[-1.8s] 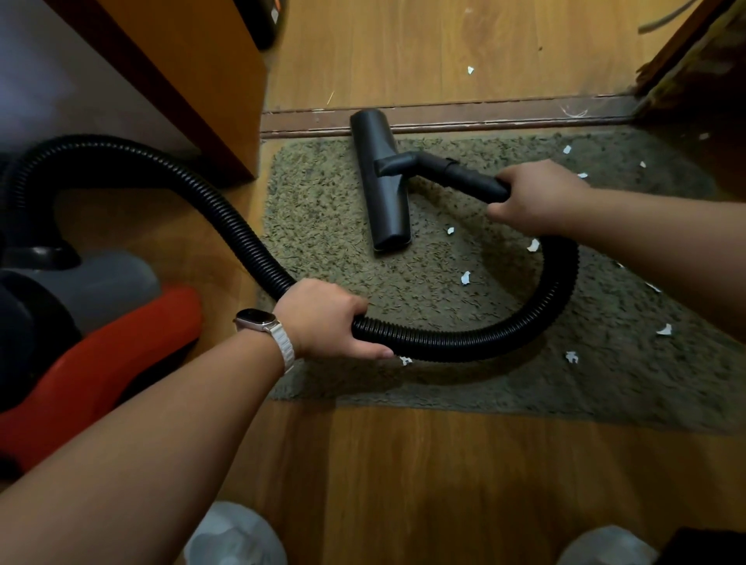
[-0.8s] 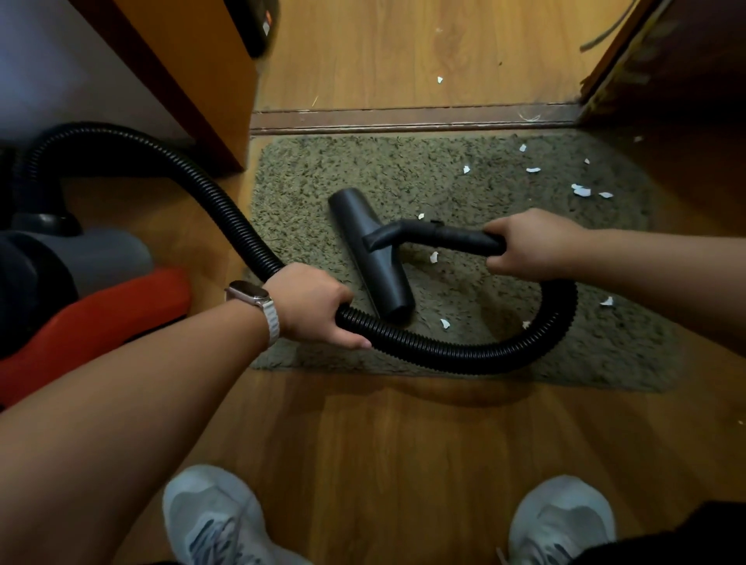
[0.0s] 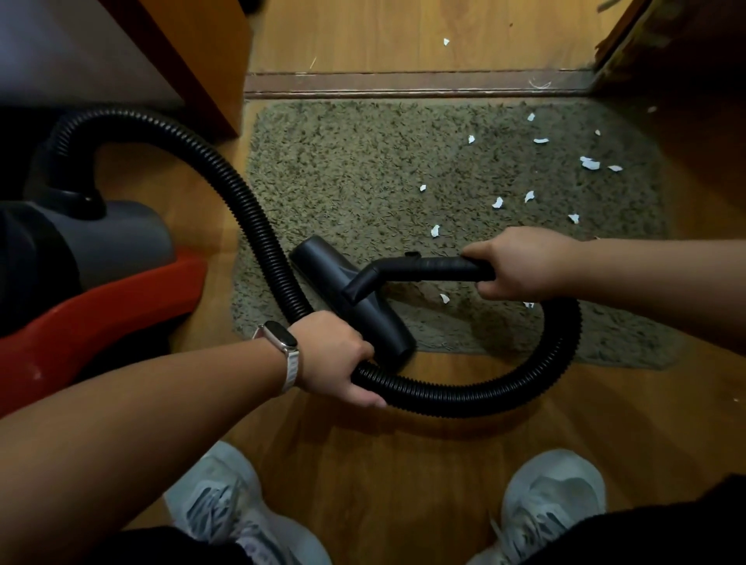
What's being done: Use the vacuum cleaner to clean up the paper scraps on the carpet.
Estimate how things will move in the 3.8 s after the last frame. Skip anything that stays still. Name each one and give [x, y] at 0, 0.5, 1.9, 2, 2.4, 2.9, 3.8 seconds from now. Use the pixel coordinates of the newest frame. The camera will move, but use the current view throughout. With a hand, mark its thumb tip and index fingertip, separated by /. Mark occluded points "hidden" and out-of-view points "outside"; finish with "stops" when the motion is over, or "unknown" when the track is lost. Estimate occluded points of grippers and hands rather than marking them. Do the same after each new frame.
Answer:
black vacuum floor nozzle with handle: [362, 289] [399, 253] [466, 239] [461, 244] [450, 237] [443, 223] [456, 152]
black ribbed vacuum hose: [294, 303] [311, 288] [351, 274] [352, 273] [349, 269] [351, 246] [334, 231]
left hand: [384, 400]/[355, 359] [408, 375]/[373, 337] [455, 359]/[421, 322] [455, 360]/[423, 321] [450, 352]/[417, 315] [449, 325]/[418, 290] [438, 301]/[404, 272]
right hand: [477, 281]/[471, 269] [522, 257]/[514, 246] [604, 259]/[594, 246] [603, 261]/[592, 249] [584, 251]/[575, 239] [574, 230]/[567, 217] [564, 189]/[565, 177]

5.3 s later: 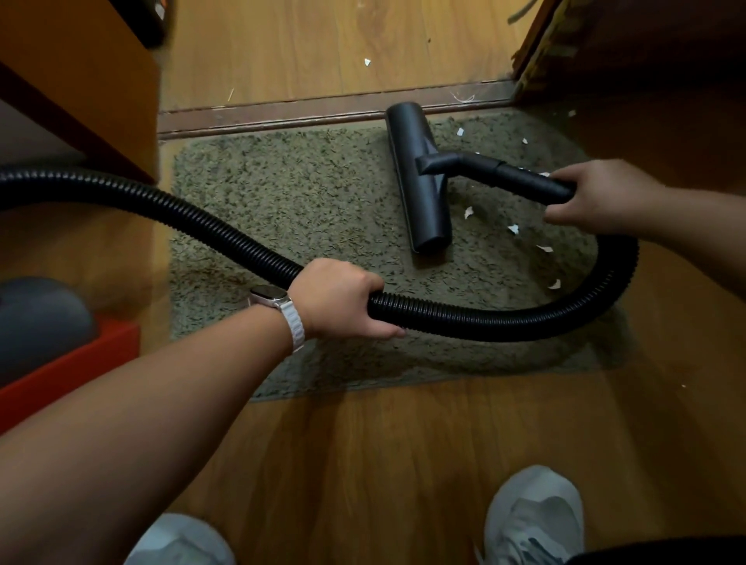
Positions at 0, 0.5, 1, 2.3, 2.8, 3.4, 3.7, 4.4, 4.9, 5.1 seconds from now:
black vacuum floor nozzle with handle: [430, 167] [431, 230] [435, 223] [512, 286] [493, 313] [521, 303] [498, 311] [494, 323] [623, 273] [592, 288]
black ribbed vacuum hose: [283, 271] [296, 288] [297, 277] [347, 303] [347, 304] [352, 305] [349, 304] [362, 312] [381, 314] [384, 314]
left hand: [404, 328]/[366, 295] [414, 352]/[379, 317] [409, 349]/[374, 314] [467, 411]/[434, 357] [467, 416]/[431, 360] [474, 417]/[436, 362] [466, 418]/[432, 361] [472, 424]/[441, 372] [508, 413]/[461, 362] [507, 417]/[464, 363]
right hand: [544, 212]/[542, 191] [555, 261]/[545, 243] [554, 260]/[551, 248] [632, 376]/[630, 350] [621, 398]/[618, 375] [633, 399]/[637, 380] [617, 397]/[617, 375] [614, 408]/[616, 388] [706, 384]/[722, 379] [685, 395]/[693, 387]

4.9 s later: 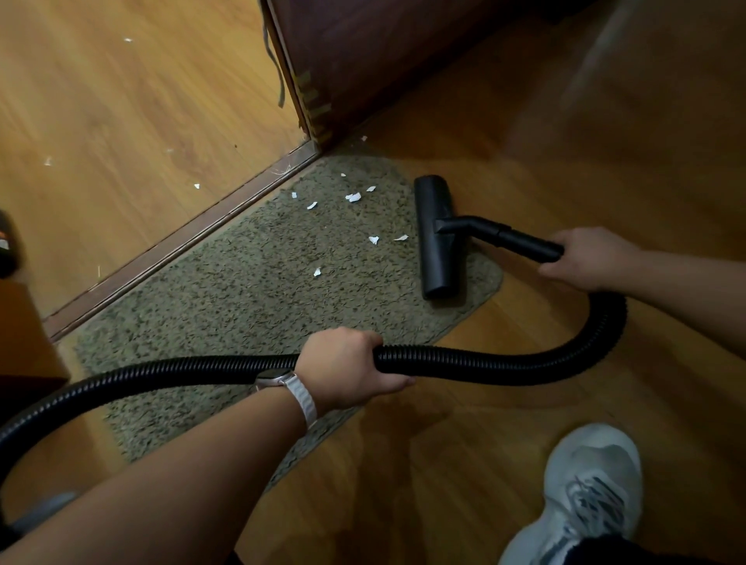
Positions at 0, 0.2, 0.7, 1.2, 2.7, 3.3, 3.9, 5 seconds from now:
black vacuum floor nozzle with handle: [446, 227] [435, 249] [430, 236] [401, 238] [318, 262] [308, 324] [323, 277] [323, 276]
black ribbed vacuum hose: [283, 366] [288, 364] [281, 367] [273, 367] [224, 380] [204, 394] [199, 396] [221, 384]
left hand: [415, 374]/[366, 361] [418, 378]/[371, 360] [411, 381]/[364, 362] [404, 383]/[357, 365] [361, 391]/[316, 378] [349, 409]/[300, 397] [347, 407]/[298, 391] [360, 395]/[313, 378]
right hand: [535, 267]/[547, 256] [529, 282]/[536, 272] [520, 274]/[527, 263] [488, 265]/[498, 258] [404, 263]/[407, 254] [397, 295]/[398, 285] [412, 272]/[417, 263] [416, 270]/[418, 261]

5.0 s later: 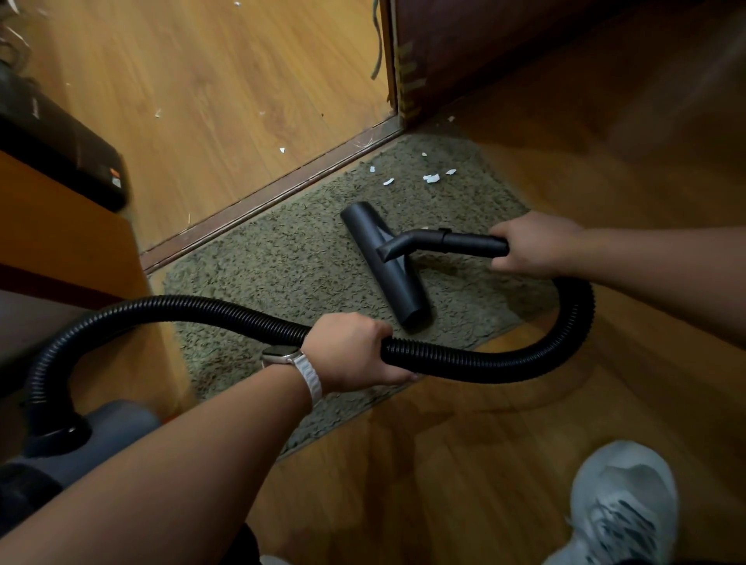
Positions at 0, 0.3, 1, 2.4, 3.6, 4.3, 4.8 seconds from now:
black vacuum floor nozzle with handle: [394, 252] [407, 255] [440, 228] [433, 197] [393, 215] [456, 157] [411, 194]
black ribbed vacuum hose: [291, 335] [299, 332] [327, 320] [351, 294] [336, 304] [345, 290] [337, 301]
left hand: [419, 372]/[373, 347] [424, 369]/[381, 344] [445, 348]/[401, 327] [456, 301]/[413, 294] [440, 317]/[404, 304] [449, 296]/[407, 286] [443, 315]/[405, 300]
right hand: [492, 260]/[495, 251] [503, 264]/[505, 254] [537, 251]/[541, 231] [535, 202]/[523, 183] [485, 211]/[471, 193] [544, 192]/[538, 178] [504, 206]/[490, 183]

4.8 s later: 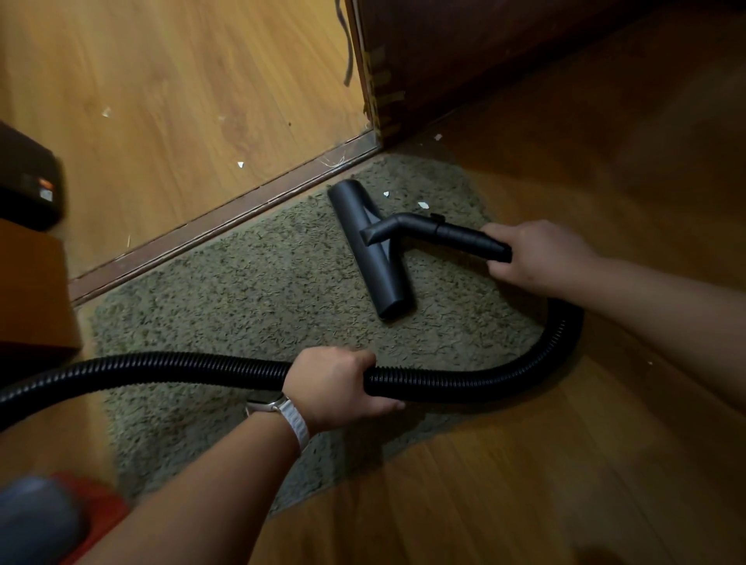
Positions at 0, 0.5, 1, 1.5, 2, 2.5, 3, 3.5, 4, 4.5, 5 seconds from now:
black vacuum floor nozzle with handle: [378, 235] [441, 199] [375, 248] [354, 238] [344, 197] [295, 252] [357, 212] [340, 266] [413, 197] [409, 201] [345, 288]
black ribbed vacuum hose: [273, 375] [280, 376] [272, 376] [268, 385] [261, 366] [251, 384] [257, 377] [263, 382] [278, 375] [283, 370] [283, 386]
left hand: [403, 399]/[361, 370] [413, 394]/[366, 369] [401, 405]/[363, 376] [397, 409]/[357, 384] [388, 376]/[344, 361] [375, 403]/[337, 381] [386, 387]/[341, 371] [393, 401]/[353, 377] [410, 381]/[362, 367] [411, 385]/[367, 366] [406, 419]/[370, 390]
right hand: [489, 260]/[474, 228] [549, 253]/[541, 228] [487, 272]/[470, 245] [464, 255]/[452, 225] [444, 215]/[435, 191] [399, 246]/[389, 230] [464, 231]/[457, 213] [449, 261]/[439, 245] [521, 227]/[511, 207] [519, 240]/[510, 223] [455, 285]/[436, 258]

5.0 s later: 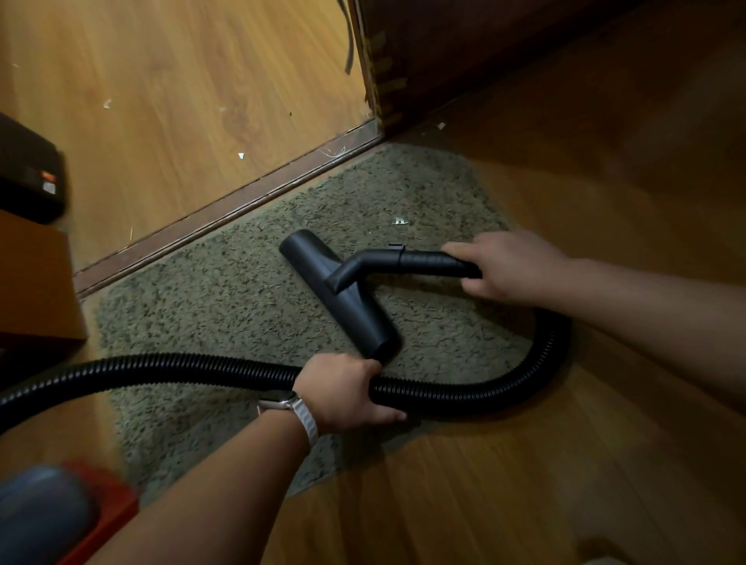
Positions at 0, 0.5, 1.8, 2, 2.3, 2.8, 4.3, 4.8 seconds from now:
black vacuum floor nozzle with handle: [345, 280] [447, 195] [409, 200] [391, 212] [376, 221] [435, 191] [379, 215] [315, 308]
black ribbed vacuum hose: [283, 377] [290, 370] [288, 371] [283, 373] [280, 382] [285, 372] [266, 401] [232, 424]
left hand: [406, 410]/[370, 382] [421, 389]/[378, 365] [416, 391]/[373, 369] [409, 396]/[369, 372] [407, 406]/[369, 380] [416, 395]/[375, 369] [404, 428]/[359, 402] [362, 478]/[326, 435]
right hand: [457, 277]/[437, 250] [556, 247]/[545, 222] [522, 235]/[512, 206] [500, 240]/[489, 208] [488, 241]/[475, 213] [549, 239]/[540, 217] [493, 237]/[483, 212] [431, 306]/[414, 272]

